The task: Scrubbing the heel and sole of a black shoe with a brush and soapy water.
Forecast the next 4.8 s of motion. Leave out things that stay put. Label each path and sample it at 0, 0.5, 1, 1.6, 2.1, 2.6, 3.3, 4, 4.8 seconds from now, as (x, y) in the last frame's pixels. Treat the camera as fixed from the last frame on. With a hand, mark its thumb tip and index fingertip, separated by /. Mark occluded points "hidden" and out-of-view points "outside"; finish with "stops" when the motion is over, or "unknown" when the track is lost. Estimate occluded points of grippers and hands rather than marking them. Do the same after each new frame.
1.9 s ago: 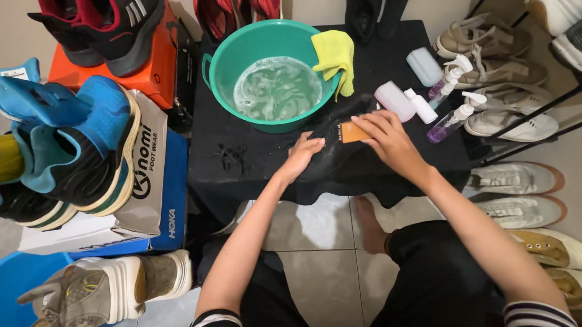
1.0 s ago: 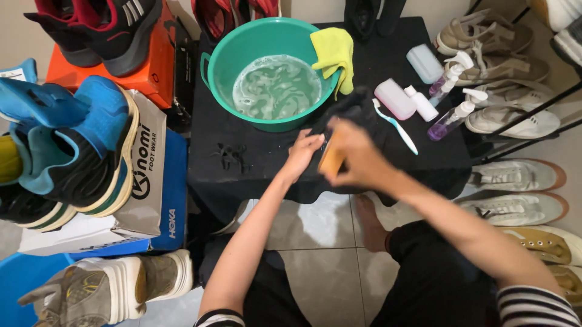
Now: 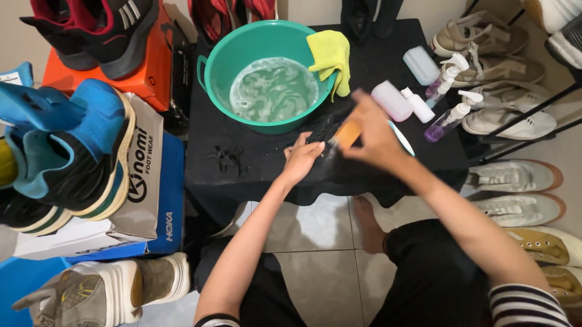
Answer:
wooden scrub brush: (347, 134) (376, 117) (357, 138) (351, 153) (361, 127) (348, 142) (352, 151) (362, 130) (346, 153)
left hand: (323, 144)/(326, 152) (329, 147)/(329, 154) (332, 134)/(334, 142) (332, 134)/(334, 141) (331, 134)/(333, 138) (330, 135)/(331, 139) (325, 139)/(327, 146) stops
right hand: (338, 149)/(348, 121) (363, 130)/(381, 102) (347, 154)/(353, 128) (339, 176)/(344, 145) (349, 137)/(362, 114) (337, 161)/(345, 130) (338, 171)/(346, 150) (346, 142)/(363, 109) (329, 168)/(344, 137)

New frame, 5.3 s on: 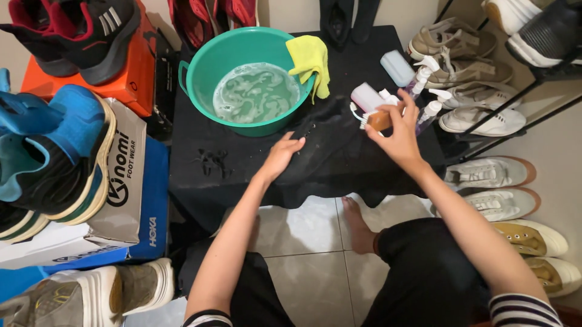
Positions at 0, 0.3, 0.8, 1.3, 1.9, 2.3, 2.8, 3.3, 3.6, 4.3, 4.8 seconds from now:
wooden scrub brush: (377, 121) (367, 140) (359, 153) (363, 159) stops
spray bottle with purple liquid: (427, 115) (427, 115) (427, 115) (427, 115) (376, 132) (335, 148) (337, 142) (348, 129) (392, 105) (432, 122) (433, 130)
left hand: (302, 139)/(306, 148) (301, 144)/(300, 156) (301, 154)/(296, 152) (289, 196)/(289, 138) (297, 185)/(293, 139) (291, 187)/(289, 142) (292, 187)/(289, 145) (292, 187)/(289, 145) (293, 188)/(289, 147) (293, 187)/(290, 147) (293, 192)/(297, 150)
right hand: (365, 130)/(378, 110) (351, 151)/(369, 127) (344, 168)/(360, 144) (418, 112)/(454, 101) (367, 143)/(378, 121) (334, 151)/(316, 131) (335, 149)/(319, 125) (346, 132)/(334, 111) (382, 108)/(401, 76) (421, 104)/(457, 92) (371, 149)/(365, 133)

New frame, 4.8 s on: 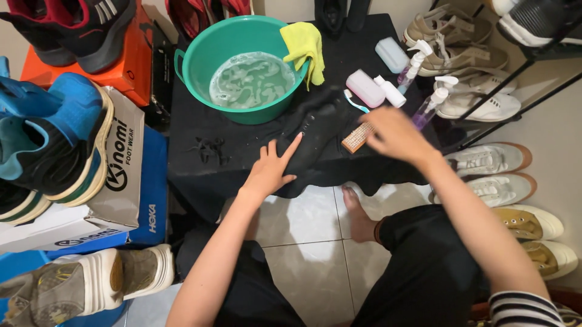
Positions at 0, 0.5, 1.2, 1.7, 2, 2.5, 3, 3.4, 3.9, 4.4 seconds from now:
black canvas shoe: (313, 129) (313, 133) (304, 141) (305, 141) (305, 144) (304, 139) (305, 140) (303, 139) (309, 130) (302, 132)
wooden scrub brush: (357, 137) (361, 125) (261, 79) (249, 74) (243, 67) (255, 78) (250, 53) (251, 102) (328, 90) (317, 121)
left hand: (293, 178)/(297, 136) (284, 179)/(289, 131) (290, 187)/(296, 145) (292, 190)/(295, 143) (294, 183)/(295, 143) (297, 182)/(295, 138) (294, 182)/(294, 140) (294, 182)/(293, 139) (298, 171)/(287, 130) (296, 172)/(284, 131)
right hand: (369, 135)/(364, 120) (355, 143)/(355, 121) (257, 76)/(265, 82) (255, 84)/(260, 67) (254, 85)/(250, 63) (264, 94)/(258, 71) (256, 73)/(261, 46) (263, 113)/(254, 93) (329, 99)/(342, 77) (307, 144)/(312, 120)

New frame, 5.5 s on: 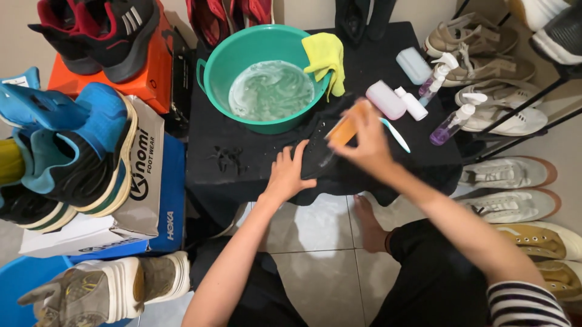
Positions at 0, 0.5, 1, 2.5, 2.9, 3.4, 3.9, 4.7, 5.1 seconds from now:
wooden scrub brush: (346, 127) (335, 151) (368, 120) (345, 130) (353, 120) (344, 137) (327, 161) (330, 151) (340, 146)
left hand: (314, 184)/(305, 140) (313, 184)/(304, 140) (312, 179)/(301, 136) (313, 184)/(306, 140) (313, 186)/(309, 143) (313, 188)/(311, 145) (312, 189)/(311, 146) (302, 189)/(300, 145) (302, 186)/(299, 144)
right hand: (327, 146)/(345, 111) (324, 172)/(329, 136) (351, 135)/(372, 104) (331, 151)/(339, 114) (339, 140)/(347, 107) (328, 150)/(341, 108) (322, 185)/(323, 142) (320, 176)/(330, 131) (328, 169)/(341, 125)

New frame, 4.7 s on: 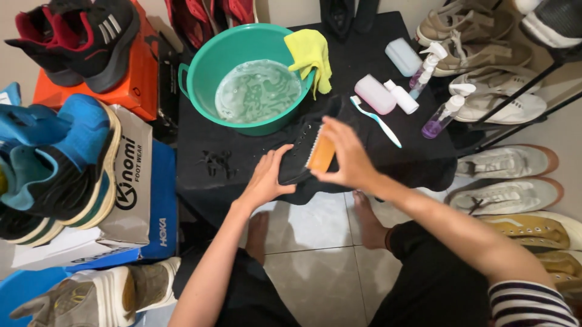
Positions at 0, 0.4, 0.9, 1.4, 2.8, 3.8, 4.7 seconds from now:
black canvas shoe: (306, 144) (308, 142) (314, 141) (318, 146) (327, 152) (322, 153) (340, 133)
wooden scrub brush: (321, 150) (331, 144) (361, 114) (376, 107) (345, 133) (342, 131) (396, 92)
left hand: (295, 190)/(291, 145) (294, 187)/(290, 144) (293, 187)/(289, 143) (285, 191)/(289, 145) (324, 136)/(321, 134) (315, 131)/(315, 134) (325, 121)/(321, 122)
right hand: (312, 176)/(319, 130) (320, 168)/(331, 123) (347, 133)/(370, 95) (360, 122)/(385, 87) (332, 158)/(346, 107) (324, 152)/(345, 105) (402, 85)/(399, 69)

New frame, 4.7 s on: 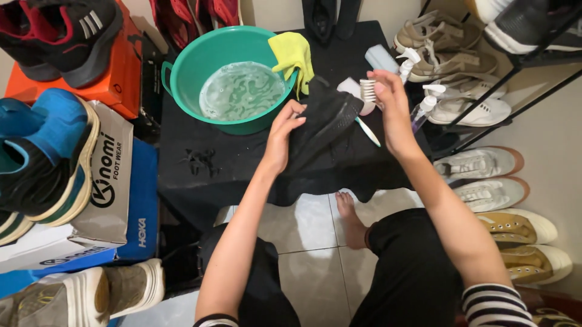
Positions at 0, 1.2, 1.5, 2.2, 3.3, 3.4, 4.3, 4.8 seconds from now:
black canvas shoe: (318, 129) (322, 155) (323, 156) (323, 122) (281, 149) (279, 148) (298, 148) (296, 150)
wooden scrub brush: (371, 91) (346, 116) (342, 119) (365, 87) (356, 97) (355, 97) (350, 126) (344, 134)
left hand: (303, 118)/(300, 118) (306, 150)/(308, 151) (312, 149)/(313, 151) (330, 132)/(312, 123) (329, 150)/(324, 140) (327, 149)/(322, 139) (299, 180)/(299, 125) (283, 181)/(286, 127)
right hand: (376, 84)/(374, 70) (330, 140)/(345, 86) (326, 144)/(338, 91) (378, 71)/(372, 74) (383, 75)/(354, 80) (381, 75)/(353, 79) (340, 133)/(354, 110) (347, 134)/(345, 120)

